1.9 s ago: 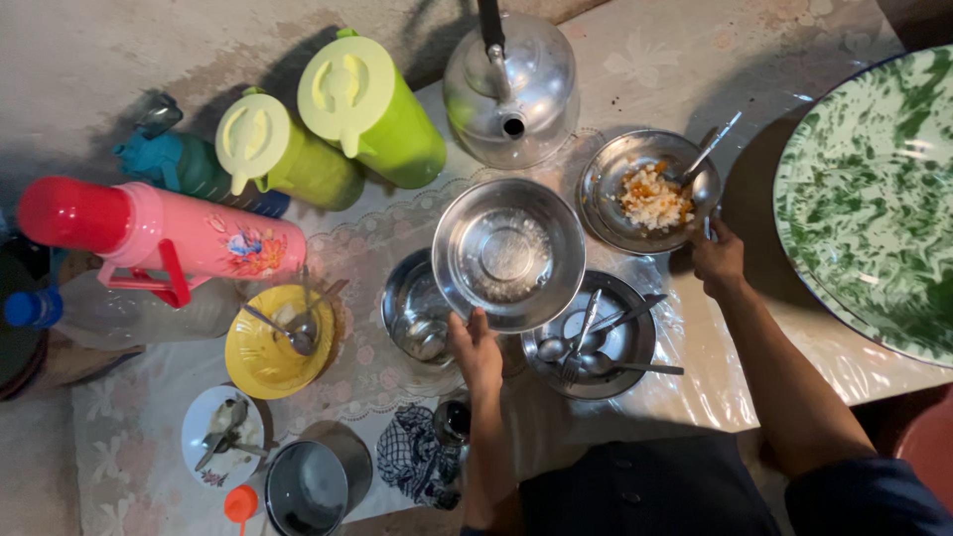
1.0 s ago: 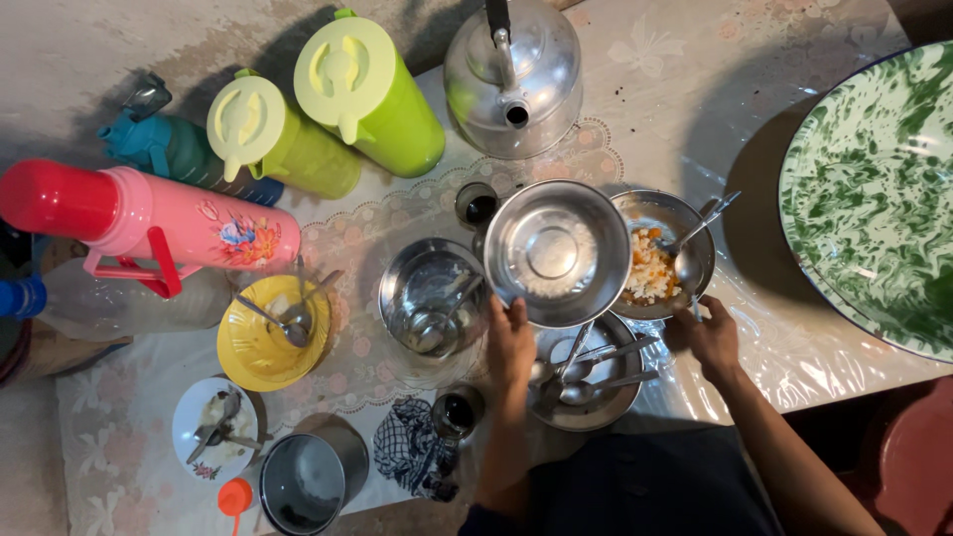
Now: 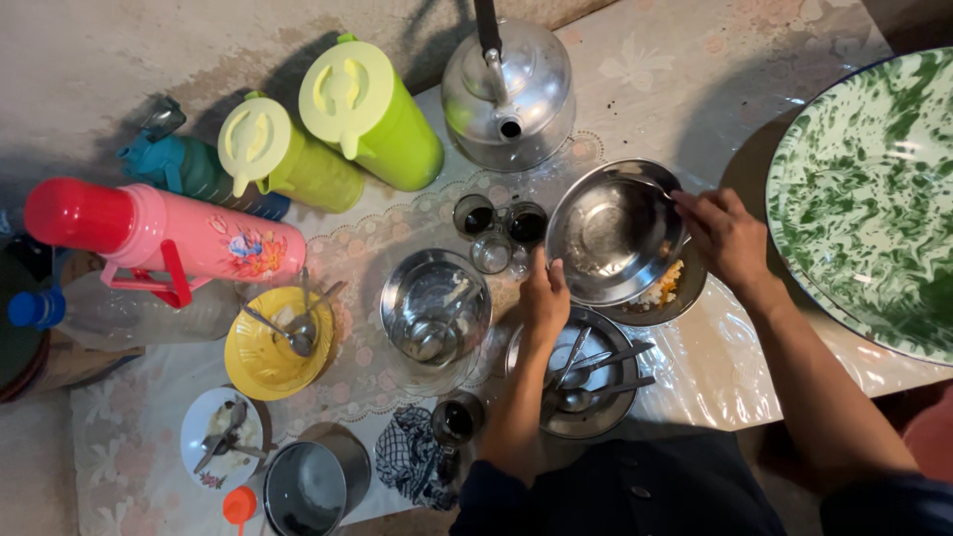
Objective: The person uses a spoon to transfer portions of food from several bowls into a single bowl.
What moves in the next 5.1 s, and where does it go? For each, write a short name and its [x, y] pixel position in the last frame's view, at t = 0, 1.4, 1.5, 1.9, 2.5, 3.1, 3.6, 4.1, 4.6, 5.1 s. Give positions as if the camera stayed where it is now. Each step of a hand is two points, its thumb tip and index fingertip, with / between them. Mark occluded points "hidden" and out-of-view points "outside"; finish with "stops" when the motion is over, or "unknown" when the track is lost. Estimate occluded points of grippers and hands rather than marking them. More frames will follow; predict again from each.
shiny steel bowl: [616, 232] [624, 211] [624, 212] [625, 210] [621, 203] [612, 197] [855, 205] [872, 204] [871, 195] [871, 195]
metal spoon: [658, 191] [669, 219] [667, 200] [656, 210] [659, 248] [684, 262] [887, 274] [952, 223] [937, 217] hidden
bunch of metal cutlery: [588, 380] [588, 380] [588, 380] [588, 380] [588, 380] [588, 380] [588, 380] [588, 380] [588, 380] [540, 370]
left hand: [558, 259]/[544, 241] [559, 243]/[554, 220] [559, 242]/[556, 218] [556, 241]/[554, 218] [545, 244]/[545, 221] [550, 238]/[544, 217] [793, 212]/[778, 205] [847, 214]/[787, 214] [636, 245]/[637, 237] [508, 358]/[496, 348]
right hand: [683, 216]/[680, 196] [697, 239]/[677, 220] [708, 225]/[691, 204] [705, 231]/[691, 214] [696, 265]/[682, 250] [713, 295]/[717, 282] [928, 285]/[938, 269] [936, 262]/outside [936, 249]/outside [595, 375]/[579, 355]

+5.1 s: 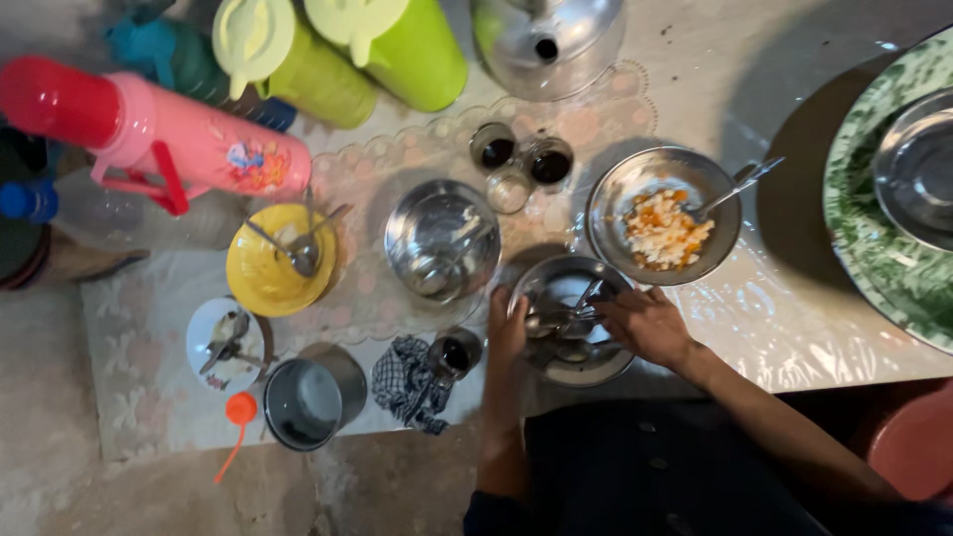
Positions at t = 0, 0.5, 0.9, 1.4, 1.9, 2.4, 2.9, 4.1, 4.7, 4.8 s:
shallow steel bowl: [575, 319] [575, 319] [575, 319] [574, 323] [586, 313] [651, 320] [760, 338] [771, 340] stops
metal spoon: hidden hidden hidden hidden hidden hidden hidden [652, 262] [644, 236] [639, 238]
bunch of metal cutlery: [573, 317] [576, 333] [599, 330] [657, 313] [664, 297] [766, 283] [768, 271] [686, 264] [682, 242] [696, 219]
left hand: [520, 299]/[508, 288] [523, 302]/[522, 297] [530, 300]/[522, 293] [523, 302]/[516, 293] [529, 298]/[518, 283] [589, 300]/[580, 282] [696, 313]/[686, 292] [675, 266]/[684, 271] [657, 270]/[665, 273] [655, 273]/[659, 282]
right hand: [609, 328]/[596, 306] [604, 352]/[587, 315] [629, 350]/[625, 334] [652, 349]/[649, 355] [657, 346]/[654, 342] [750, 326]/[750, 328] [783, 315]/[775, 308] [707, 278]/[693, 283] [710, 260]/[704, 251] [716, 250]/[711, 242]

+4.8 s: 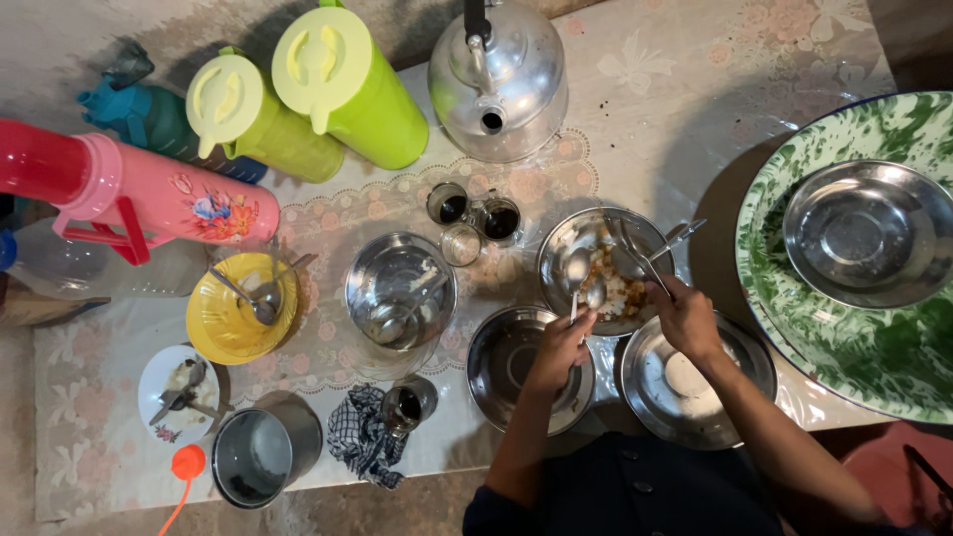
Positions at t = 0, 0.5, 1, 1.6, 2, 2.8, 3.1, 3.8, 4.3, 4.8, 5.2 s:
metal spoon: [576, 281] [585, 308] [554, 279] [583, 312] [584, 309] [580, 302] [582, 304] [581, 286] [603, 323] [598, 329] [584, 328]
bunch of metal cutlery: [636, 259] [621, 270] [606, 280] [614, 273] [617, 279] [622, 271] [626, 288] [626, 275] [611, 295] [617, 272] [604, 291]
left hand: [592, 315]/[597, 323] [585, 320]/[593, 314] [587, 320]/[586, 311] [577, 314]/[582, 320] [577, 315]/[586, 315] [576, 311]/[590, 312] [574, 312]/[592, 318] [591, 323]/[610, 337] [595, 330]/[600, 340] [588, 330]/[589, 346] [568, 331]/[585, 341]
right hand: [647, 291]/[644, 284] [638, 296]/[633, 279] [638, 300]/[633, 285] [636, 299]/[630, 281] [645, 300]/[641, 284] [650, 302]/[645, 283] [652, 310]/[650, 301] [647, 298]/[644, 283] [643, 304]/[631, 288] [658, 295]/[646, 277] [662, 303]/[637, 277]

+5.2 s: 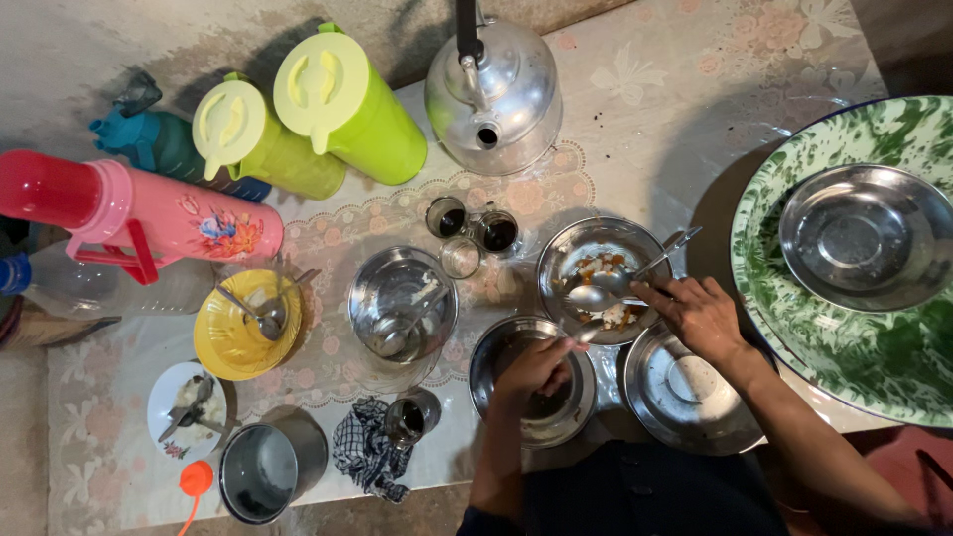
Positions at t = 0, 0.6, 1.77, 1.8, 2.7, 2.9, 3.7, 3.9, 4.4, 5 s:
metal spoon: [584, 337] hidden [587, 320] [590, 318] [554, 301] [565, 314] [577, 310] [577, 308] [692, 271] hidden
bunch of metal cutlery: [603, 299] [600, 290] [613, 301] [605, 302] [624, 287] [626, 276] [634, 264] [638, 294] [771, 266] [853, 289]
left hand: [568, 340]/[585, 350] [591, 353]/[595, 366] [585, 343]/[581, 350] [590, 347]/[587, 355] [553, 335]/[541, 333] [562, 341]/[556, 335] [575, 339]/[583, 361] [578, 339]/[586, 354] [688, 292]/[708, 296] [736, 308]/[736, 333]
right hand: [661, 310]/[635, 284] [667, 304]/[637, 277] [673, 314]/[640, 285] [672, 315]/[639, 286] [666, 316]/[657, 292] [653, 306]/[648, 302] [656, 294]/[656, 283] [645, 305]/[644, 308] [708, 311]/[714, 301] [822, 339]/[825, 311]

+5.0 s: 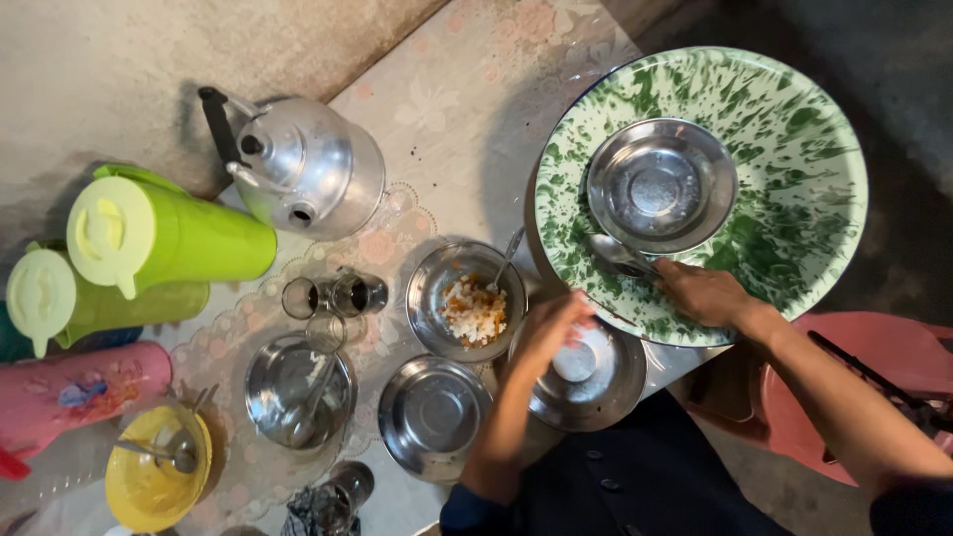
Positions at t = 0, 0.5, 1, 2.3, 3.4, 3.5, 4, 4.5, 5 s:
shallow steel bowl: [581, 368] [579, 363] [547, 362] [400, 284] [437, 271] [432, 271] [417, 264] [399, 270] [397, 267]
metal spoon: hidden hidden hidden [476, 251] [435, 267] [444, 281] [463, 250] [471, 268] [467, 271]
bunch of metal cutlery: [625, 259] [599, 258] [575, 293] stops
left hand: [576, 294]/[592, 311] [522, 371]/[505, 370] [491, 378]/[493, 375] [348, 320]/[351, 303] [364, 285]/[381, 270] [362, 285]/[373, 266] [364, 285]/[360, 268] [353, 293]/[349, 276] [349, 294]/[345, 278]
right hand: [662, 288]/[659, 261] [661, 294]/[637, 253] [654, 264]/[647, 255] [491, 261]/[477, 247] [469, 271]/[440, 262] [485, 278]/[451, 274] [494, 253]/[476, 243] [512, 271]/[488, 260] [498, 269]/[480, 264]

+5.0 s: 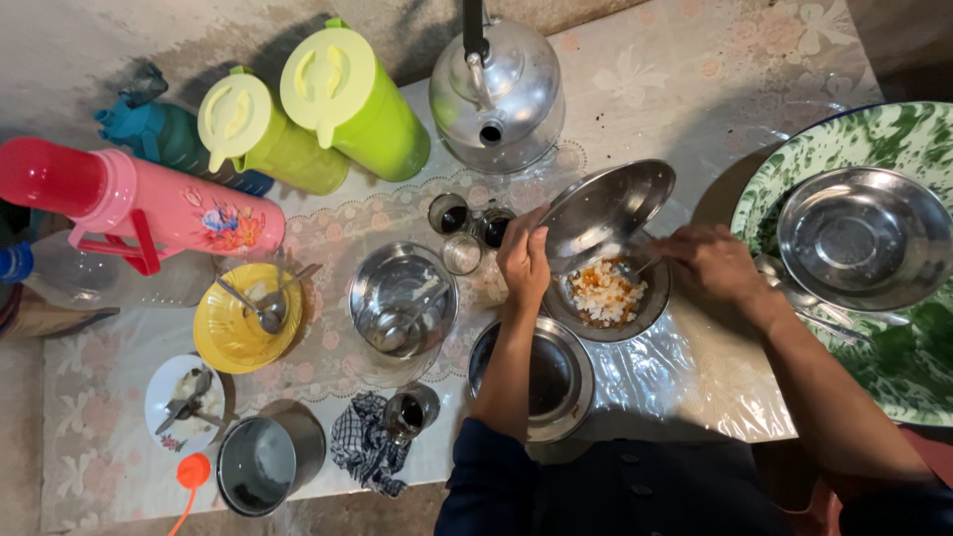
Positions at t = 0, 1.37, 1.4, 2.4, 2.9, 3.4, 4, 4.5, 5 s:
shallow steel bowl: [605, 216] [607, 214] [605, 215] [597, 207] [571, 207] [553, 198] [569, 190] [820, 222] [860, 233]
metal spoon: [631, 250] [627, 252] [627, 250] [642, 250] [641, 283] [646, 280] [685, 260] [952, 290] [922, 313]
left hand: [541, 224]/[542, 207] [533, 218]/[536, 202] [532, 219]/[535, 203] [521, 222]/[524, 203] [497, 228]/[498, 209] [471, 230]/[481, 219] [491, 222]/[491, 214] [741, 204]/[730, 198] [790, 223]/[785, 228]
right hand: [667, 260]/[648, 248] [676, 261]/[654, 244] [681, 259]/[660, 243] [677, 272]/[673, 253] [670, 308]/[667, 293] [683, 307]/[680, 292] [699, 307]/[700, 299] [932, 343]/[917, 338] [914, 370]/[901, 358]

